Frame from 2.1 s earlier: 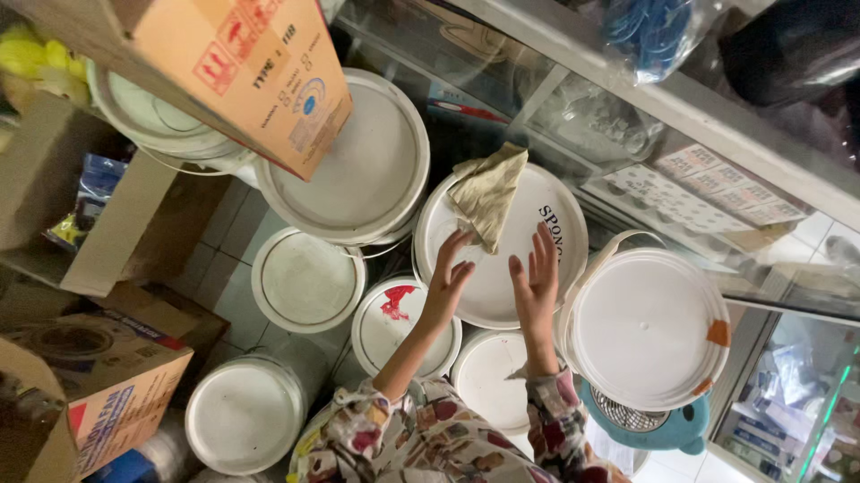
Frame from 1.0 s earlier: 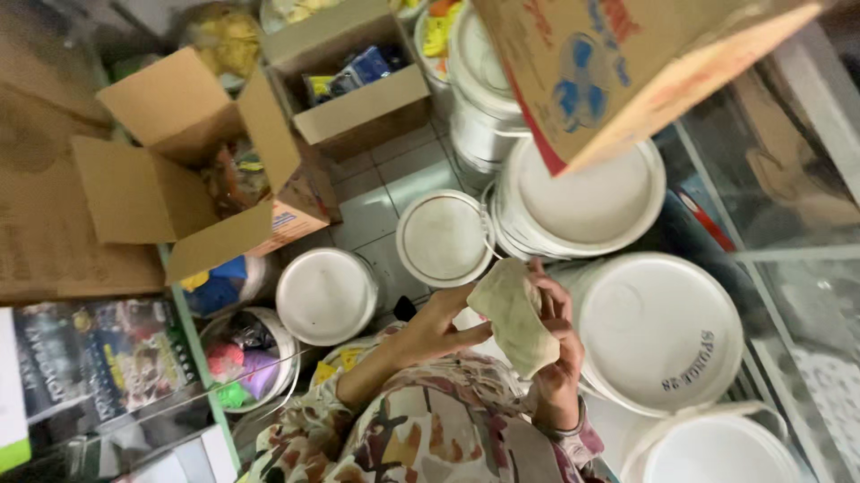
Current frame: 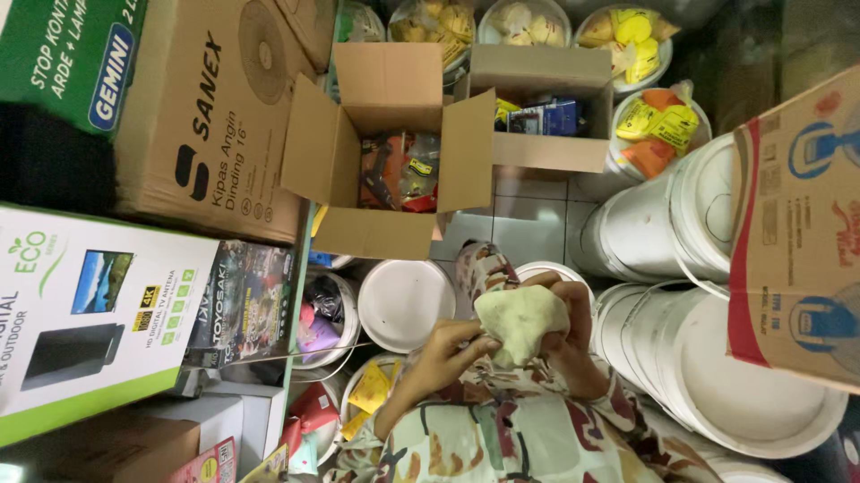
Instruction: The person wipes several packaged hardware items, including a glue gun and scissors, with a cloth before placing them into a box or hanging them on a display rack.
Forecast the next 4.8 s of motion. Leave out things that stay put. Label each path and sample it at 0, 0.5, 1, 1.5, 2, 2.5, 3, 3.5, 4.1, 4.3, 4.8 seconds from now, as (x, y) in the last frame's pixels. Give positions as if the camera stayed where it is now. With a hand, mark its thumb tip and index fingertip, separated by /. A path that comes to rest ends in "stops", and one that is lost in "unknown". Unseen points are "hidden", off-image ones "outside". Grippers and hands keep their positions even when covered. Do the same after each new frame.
pale yellow cloth: (519, 322) (552, 165) (551, 44) (478, 42) (419, 63) (406, 44) outside outside outside outside outside
bag of screws with yellow label: (419, 169) (419, 169) (419, 169) (419, 169) (403, 158) (396, 142) outside outside outside outside outside
left hand: (496, 344)/(493, 342) (534, 186)/(536, 188) (539, 72)/(539, 75) (423, 138)/(417, 137) (412, 178)/(376, 179) (403, 155)/(395, 158) outside outside outside outside outside
right hand: (549, 341)/(548, 291) (586, 149)/(576, 112) (580, 12)/outside (484, 12)/outside (412, 35)/(401, 26) (398, 17)/(390, 7) outside outside outside outside outside

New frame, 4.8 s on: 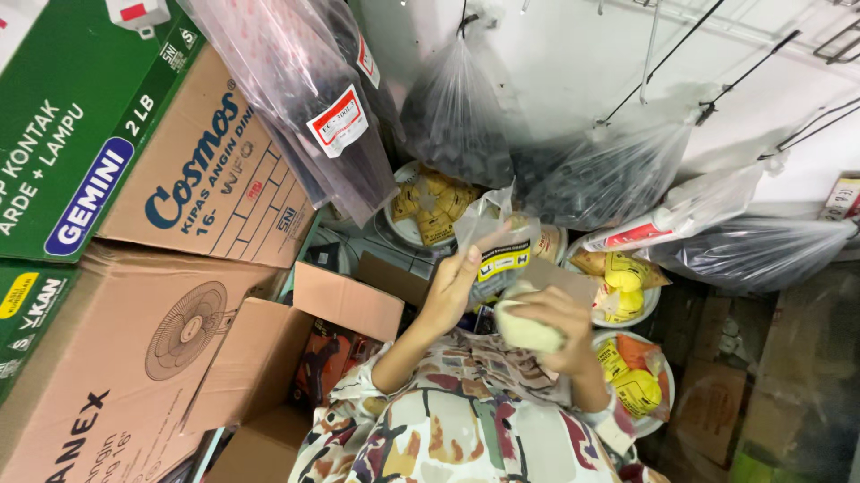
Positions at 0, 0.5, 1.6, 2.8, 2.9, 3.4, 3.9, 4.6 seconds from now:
pale yellow cloth: (528, 322) (524, 317) (518, 94) outside outside outside (406, 292) (319, 364)
bag of screws with yellow label: (500, 258) (508, 256) outside outside outside outside hidden hidden
left hand: (475, 244)/(508, 228) (467, 239)/(484, 243) outside outside outside outside (371, 342)/(367, 322) (250, 434)/(246, 423)
right hand: (523, 343)/(511, 308) (514, 331)/(507, 306) (509, 23)/(512, 21) outside outside outside (423, 273)/(423, 266) (280, 355)/(266, 348)

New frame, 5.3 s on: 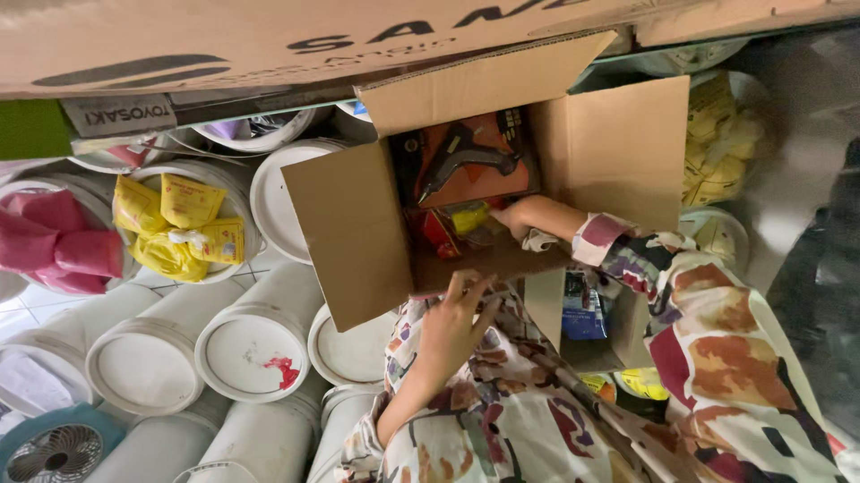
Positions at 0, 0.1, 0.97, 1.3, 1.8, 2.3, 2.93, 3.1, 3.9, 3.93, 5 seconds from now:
pale yellow cloth: (539, 240) (541, 243) outside outside outside outside outside outside outside outside outside
clear bag of screws with wire hook: (500, 221) (501, 225) (685, 455) outside outside outside outside outside outside outside outside
left hand: (495, 305)/(489, 279) (499, 335)/(496, 319) (655, 467)/(676, 390) outside outside outside outside outside outside outside outside
right hand: (515, 228)/(504, 221) (511, 224)/(506, 220) outside outside outside outside outside outside outside outside outside

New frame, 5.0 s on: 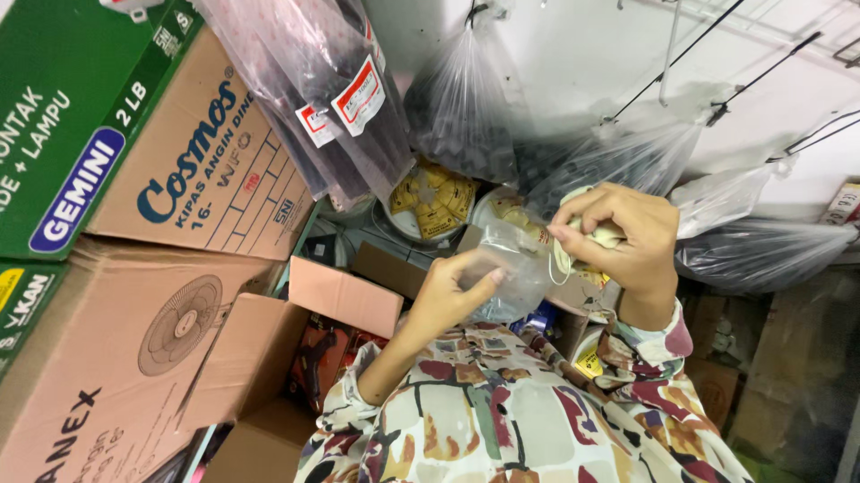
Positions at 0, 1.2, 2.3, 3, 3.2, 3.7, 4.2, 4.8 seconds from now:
pale yellow cloth: (591, 225) (572, 231) (566, 301) (553, 258) (552, 249) (536, 87) (545, 39) (557, 36)
clear bag of screws with wire hook: (508, 275) (526, 302) (503, 356) (525, 264) (526, 282) (493, 120) outside (545, 10)
left hand: (501, 276)/(508, 267) (498, 302)/(523, 274) (513, 282)/(537, 293) (532, 256)/(525, 223) (515, 239)/(509, 219) (493, 89)/(498, 68) outside outside
right hand: (551, 225)/(588, 226) (542, 208)/(571, 217) (547, 293)/(523, 283) (530, 238)/(535, 231) (525, 214)/(525, 210) (525, 53)/(524, 36) (547, 8)/outside outside

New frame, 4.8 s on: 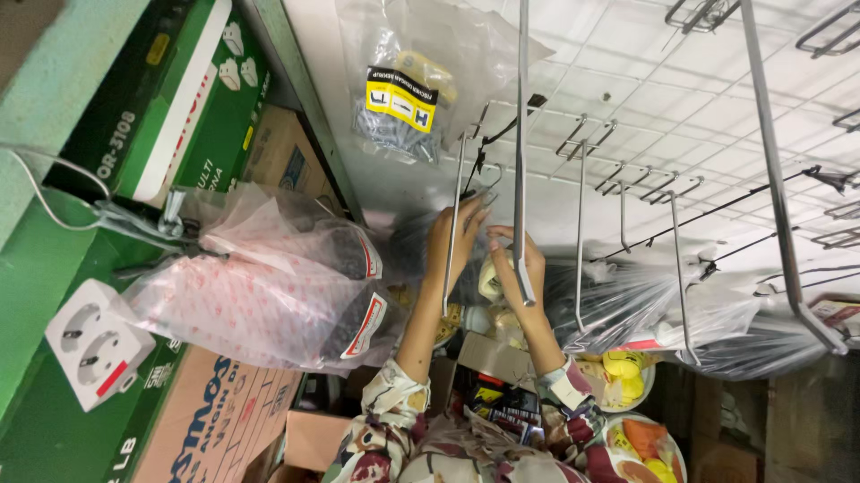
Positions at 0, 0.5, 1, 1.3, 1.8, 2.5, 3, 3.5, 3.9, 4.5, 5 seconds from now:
pale yellow cloth: (492, 278) (495, 388) outside outside outside outside outside outside outside outside outside
clear bag of screws with wire hook: (476, 252) outside stops
left hand: (482, 215)/(483, 196) (441, 406)/(440, 382) outside outside outside outside outside outside outside outside outside
right hand: (494, 242)/(494, 229) (486, 343)/(480, 331) outside outside outside outside outside outside outside outside outside

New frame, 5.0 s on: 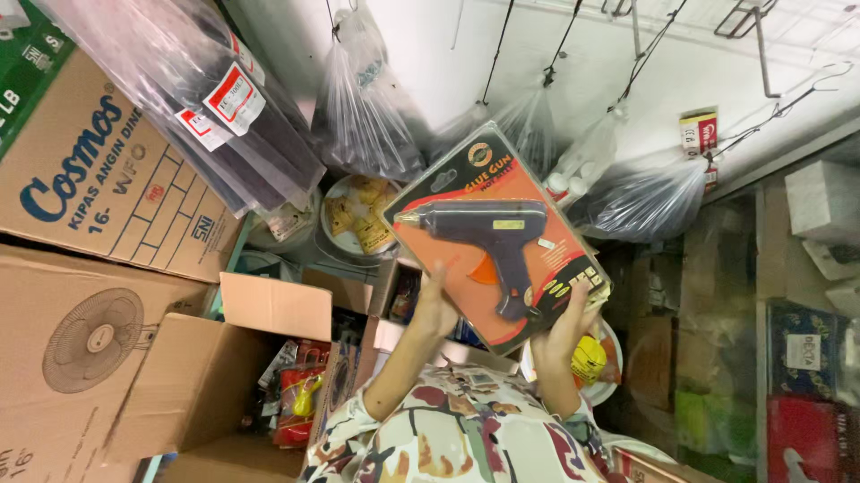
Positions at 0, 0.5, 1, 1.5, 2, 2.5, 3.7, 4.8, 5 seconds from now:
pale yellow cloth: (597, 295) (591, 293) (558, 323) (579, 281) (615, 264) (471, 294) (576, 302) (452, 315) (446, 329)
packaged glue gun: (494, 239) (464, 242) (440, 244) (470, 269) (453, 260) (440, 260) (435, 242) (439, 225) (431, 227)
left hand: (436, 260)/(444, 238) (432, 270)/(432, 262) (406, 270)/(402, 256) (445, 295)/(436, 288) (417, 288)/(419, 287) (398, 289)/(404, 300) (367, 257)/(378, 246) (408, 282)/(428, 264) (396, 284)/(415, 267)
right hand: (586, 283)/(583, 271) (561, 299)/(610, 284) (553, 327)/(558, 305) (547, 304)/(592, 276) (582, 273)/(621, 256) (477, 306)/(464, 302) (610, 308)/(607, 288) (435, 337)/(444, 304) (433, 345)/(431, 319)

